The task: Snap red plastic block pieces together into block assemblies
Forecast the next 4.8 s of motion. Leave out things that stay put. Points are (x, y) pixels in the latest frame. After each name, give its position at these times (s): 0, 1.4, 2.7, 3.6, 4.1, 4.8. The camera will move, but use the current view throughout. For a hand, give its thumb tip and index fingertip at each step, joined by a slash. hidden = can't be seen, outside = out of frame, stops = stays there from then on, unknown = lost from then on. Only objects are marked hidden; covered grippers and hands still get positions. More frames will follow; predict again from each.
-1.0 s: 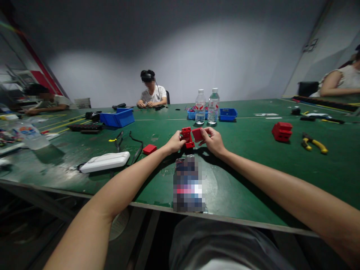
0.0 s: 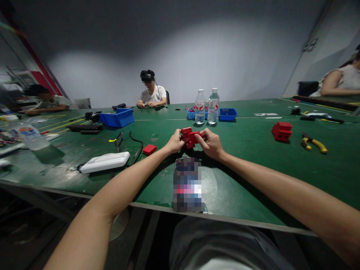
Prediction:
right hand: (196, 136)/(199, 139) (192, 140)/(192, 139) (192, 141)/(189, 143) (193, 140)/(190, 143) (198, 132)/(192, 136) (195, 135)/(194, 140)

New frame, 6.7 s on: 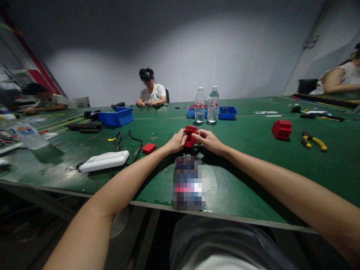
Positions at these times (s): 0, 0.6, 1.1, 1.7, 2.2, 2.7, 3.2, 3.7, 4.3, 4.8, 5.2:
red plastic block housing: (190, 137) (189, 136) (190, 137) (191, 138) (191, 138) (191, 138) (191, 138) (189, 139) (188, 139) (187, 139) (181, 139)
small red plastic block piece: (148, 148) (148, 148) (148, 148) (148, 148) (148, 148) (149, 149) (167, 146) (182, 143) (185, 142) (187, 142) (189, 141)
left hand: (186, 136)/(188, 133) (186, 136)/(188, 133) (190, 133)/(192, 132) (195, 135)/(196, 136) (186, 128)/(183, 141) (161, 149)/(153, 145) (182, 140)/(178, 136) (180, 130)/(181, 135) (192, 132)/(190, 138) (191, 133)/(188, 134) (185, 130)/(182, 135)
right hand: (193, 135)/(196, 139) (191, 137)/(194, 133) (191, 136)/(188, 133) (191, 141)/(188, 134) (190, 140)/(189, 135) (191, 139)/(188, 136) (191, 139)/(188, 135) (191, 142)/(186, 140) (191, 140)/(185, 141) (197, 132)/(186, 143) (192, 145)/(190, 145)

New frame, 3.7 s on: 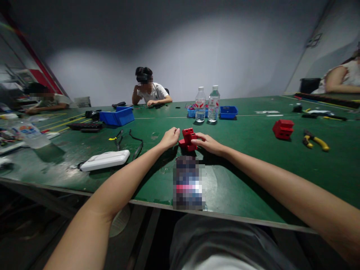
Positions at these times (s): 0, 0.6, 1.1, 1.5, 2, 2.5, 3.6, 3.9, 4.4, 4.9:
red plastic block housing: (190, 139) (188, 139) (187, 138) (181, 138) (183, 138) stops
small red plastic block piece: (182, 143) (185, 142) (188, 141) (189, 141) (193, 141) (198, 138) (200, 134) (200, 134) (198, 136) (199, 137)
left hand: (180, 130)/(181, 135) (193, 132)/(190, 137) (192, 133)/(188, 134) (185, 130)/(183, 135) (187, 131)/(185, 133) stops
right hand: (191, 141)/(187, 139) (192, 140)/(185, 140) (197, 132)/(186, 142) (192, 144)/(190, 144) (192, 147)/(195, 142) (194, 141)/(192, 134) (196, 139)/(196, 134) (197, 139)/(197, 131) (196, 131)/(197, 134) (199, 125)/(198, 139)

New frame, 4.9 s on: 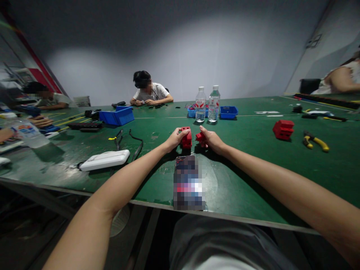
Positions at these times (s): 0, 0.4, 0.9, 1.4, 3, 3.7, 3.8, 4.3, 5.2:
small red plastic block piece: (200, 137) (202, 138) (200, 133) (207, 130) (196, 135) (193, 132) (192, 133) (193, 136) (190, 138)
left hand: (190, 129)/(186, 131) (190, 130)/(186, 131) (190, 129)/(187, 131) (190, 130)/(186, 131) (184, 127)/(182, 127) (185, 129)/(183, 128) (185, 130)/(184, 127) (186, 133)/(189, 126) (183, 134)/(186, 126)
right hand: (199, 125)/(199, 139) (204, 123)/(203, 142) (200, 126)/(200, 138) (209, 124)/(203, 131) (196, 142)/(195, 131) (197, 136)/(191, 130) (197, 137)/(190, 132) (193, 141)/(191, 129) (193, 144)/(185, 136)

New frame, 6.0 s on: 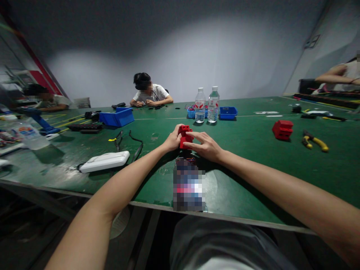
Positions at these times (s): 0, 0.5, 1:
right hand: (192, 146)/(185, 145) (191, 145)/(187, 135) (193, 146)/(184, 142)

